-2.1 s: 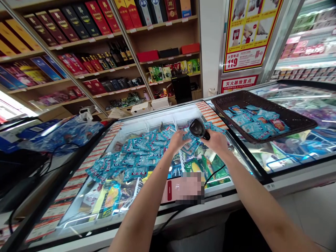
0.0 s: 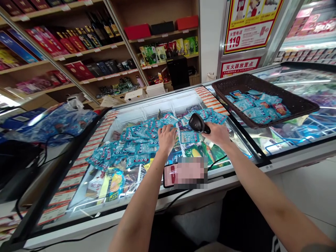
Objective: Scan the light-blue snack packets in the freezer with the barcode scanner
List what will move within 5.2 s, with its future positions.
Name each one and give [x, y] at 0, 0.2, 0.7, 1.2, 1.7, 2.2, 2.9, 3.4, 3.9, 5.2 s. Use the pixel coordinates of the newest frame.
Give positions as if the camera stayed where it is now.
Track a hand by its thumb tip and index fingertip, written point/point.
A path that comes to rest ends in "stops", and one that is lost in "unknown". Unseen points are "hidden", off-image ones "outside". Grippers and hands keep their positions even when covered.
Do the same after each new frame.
black barcode scanner: [198, 124] [198, 123] [198, 125] [191, 132] [188, 130] [190, 129] [199, 129] [205, 123] [219, 109] [197, 116]
light-blue snack packet: [189, 137] [189, 136] [178, 131] [173, 123] [173, 124] [173, 123] [165, 118] hidden hidden hidden
left hand: [178, 132]/[180, 130] [187, 132]/[187, 129] [178, 128]/[174, 128] [173, 127]/[167, 123] [174, 128]/[168, 124] [172, 128]/[166, 125] [170, 129]/[171, 124] [177, 127]/[175, 120] [219, 123]/[214, 110] [184, 118]/[181, 114]
right hand: [203, 132]/[205, 126] [203, 131]/[205, 126] [203, 133]/[204, 127] [197, 138]/[199, 133] [195, 136]/[197, 132] [197, 135]/[199, 131] [205, 136]/[206, 130] [209, 130]/[212, 126] [219, 117]/[222, 116] [200, 125]/[203, 120]

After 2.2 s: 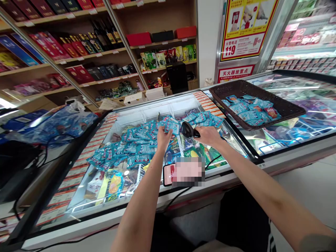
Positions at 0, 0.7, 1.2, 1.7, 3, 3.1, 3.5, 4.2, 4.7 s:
black barcode scanner: [189, 130] [197, 130] [202, 125] [216, 111] [195, 118] [195, 120] [192, 123] [186, 131] [185, 131]
light-blue snack packet: [172, 125] [165, 121] hidden hidden hidden hidden hidden hidden hidden
light-blue snack packet: hidden hidden hidden hidden [182, 120] [182, 119] [169, 117] [170, 125] [170, 125]
left hand: [172, 130]/[166, 127] [170, 131]/[171, 126] [176, 129]/[174, 122] [216, 126]/[212, 113] [183, 120]/[180, 117] [184, 121]/[180, 116] [166, 118]/[162, 117] [167, 127]/[163, 127] [166, 127]/[162, 125]
right hand: [196, 136]/[197, 132] [203, 137]/[204, 131] [206, 131]/[209, 128] [215, 119]/[218, 118] [198, 126]/[201, 122] [198, 127]/[201, 122] [196, 130]/[198, 126] [192, 137]/[193, 132] [192, 137]/[193, 131]

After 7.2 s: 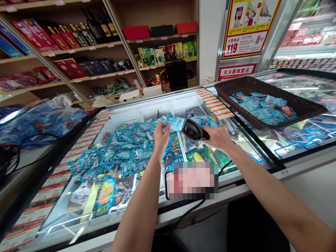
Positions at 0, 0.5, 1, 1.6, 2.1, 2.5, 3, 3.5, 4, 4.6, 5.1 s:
black barcode scanner: [195, 131] [201, 124] [205, 119] [206, 119] [202, 122] [198, 127] [196, 131] [197, 131] [203, 124] [207, 120] [207, 120]
light-blue snack packet: [175, 123] [168, 122] [169, 120] [169, 120] hidden hidden hidden hidden hidden hidden hidden
light-blue snack packet: hidden hidden [192, 123] [192, 123] [183, 125] [180, 125] [176, 125] [179, 125] [169, 124] [168, 121] [168, 121]
left hand: [170, 125]/[166, 129] [165, 124]/[162, 125] [169, 127]/[169, 118] [189, 124]/[191, 118] [183, 124]/[179, 119] unknown
right hand: [202, 138]/[202, 131] [205, 133]/[208, 128] [208, 129]/[212, 124] [209, 128]/[213, 123] [207, 131]/[210, 127] [204, 136]/[206, 130] [204, 138]/[203, 132] [203, 139]/[204, 133] [207, 133]/[210, 128] [211, 129]/[215, 125] [211, 129]/[214, 125]

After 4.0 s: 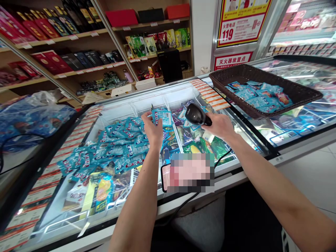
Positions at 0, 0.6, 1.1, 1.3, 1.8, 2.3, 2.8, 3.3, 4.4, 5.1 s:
black barcode scanner: [197, 115] [201, 111] [201, 112] [200, 112] [198, 114] [193, 121] [193, 122] [201, 111] [201, 112] [195, 120]
light-blue snack packet: hidden [187, 116] [187, 116] [185, 117] [173, 113] [174, 116] [174, 116] [164, 118] [162, 116] hidden
light-blue snack packet: hidden hidden hidden hidden hidden hidden hidden [192, 122] [183, 122] [165, 115]
left hand: [162, 120]/[153, 113] [181, 127]/[183, 123] [182, 120]/[185, 118] [184, 118]/[182, 112] [174, 114]/[169, 111] [171, 116]/[165, 120] [172, 117]/[166, 120] [162, 119]/[155, 111] [183, 125]/[177, 115] [163, 113]/[158, 116]

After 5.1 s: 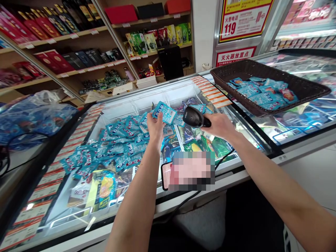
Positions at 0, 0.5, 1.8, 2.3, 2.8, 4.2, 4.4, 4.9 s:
black barcode scanner: [195, 118] [193, 120] [206, 105] [205, 105] [205, 106] [195, 119] [195, 119] [203, 108]
light-blue snack packet: hidden hidden [197, 121] [197, 121] [193, 119] [173, 113] [173, 113] [167, 117]
left hand: [163, 111]/[158, 114] [165, 111]/[159, 114] [180, 123]/[182, 120] [190, 128]/[192, 127] [192, 128]/[188, 113] [176, 113]/[168, 115] [176, 113]/[168, 114] [165, 114]/[156, 106]
right hand: [202, 127]/[202, 121] [201, 128]/[200, 121] [208, 115]/[213, 112] [208, 115]/[213, 112] [207, 116]/[213, 112] [202, 127]/[203, 122] [202, 127]/[203, 122] [206, 118]/[210, 113]

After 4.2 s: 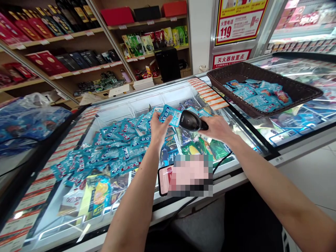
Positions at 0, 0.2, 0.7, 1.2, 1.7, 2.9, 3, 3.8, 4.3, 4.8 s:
black barcode scanner: [192, 122] [192, 122] [200, 111] [206, 108] [207, 107] [196, 121] [195, 122] [195, 124] [195, 123] [207, 109]
light-blue snack packet: [170, 115] [171, 116] [164, 120] [159, 111] [159, 111] hidden hidden hidden hidden hidden
light-blue snack packet: hidden hidden hidden [191, 113] [191, 114] [175, 116] [175, 116] [174, 116] [174, 116] [171, 116]
left hand: [173, 116]/[165, 118] [173, 116]/[165, 117] [162, 117]/[153, 109] [173, 124]/[176, 122] [192, 122]/[188, 112] [168, 119]/[169, 113] [168, 119]/[169, 113] [168, 119]/[169, 113] [168, 119]/[169, 113] [165, 120]/[162, 110]
right hand: [200, 130]/[201, 124] [200, 130]/[201, 125] [204, 121]/[208, 116] [207, 117]/[212, 114] [208, 116]/[214, 114] [203, 128]/[202, 120] [203, 129]/[201, 121] [203, 130]/[202, 124] [203, 130]/[202, 122] [209, 118]/[214, 112]

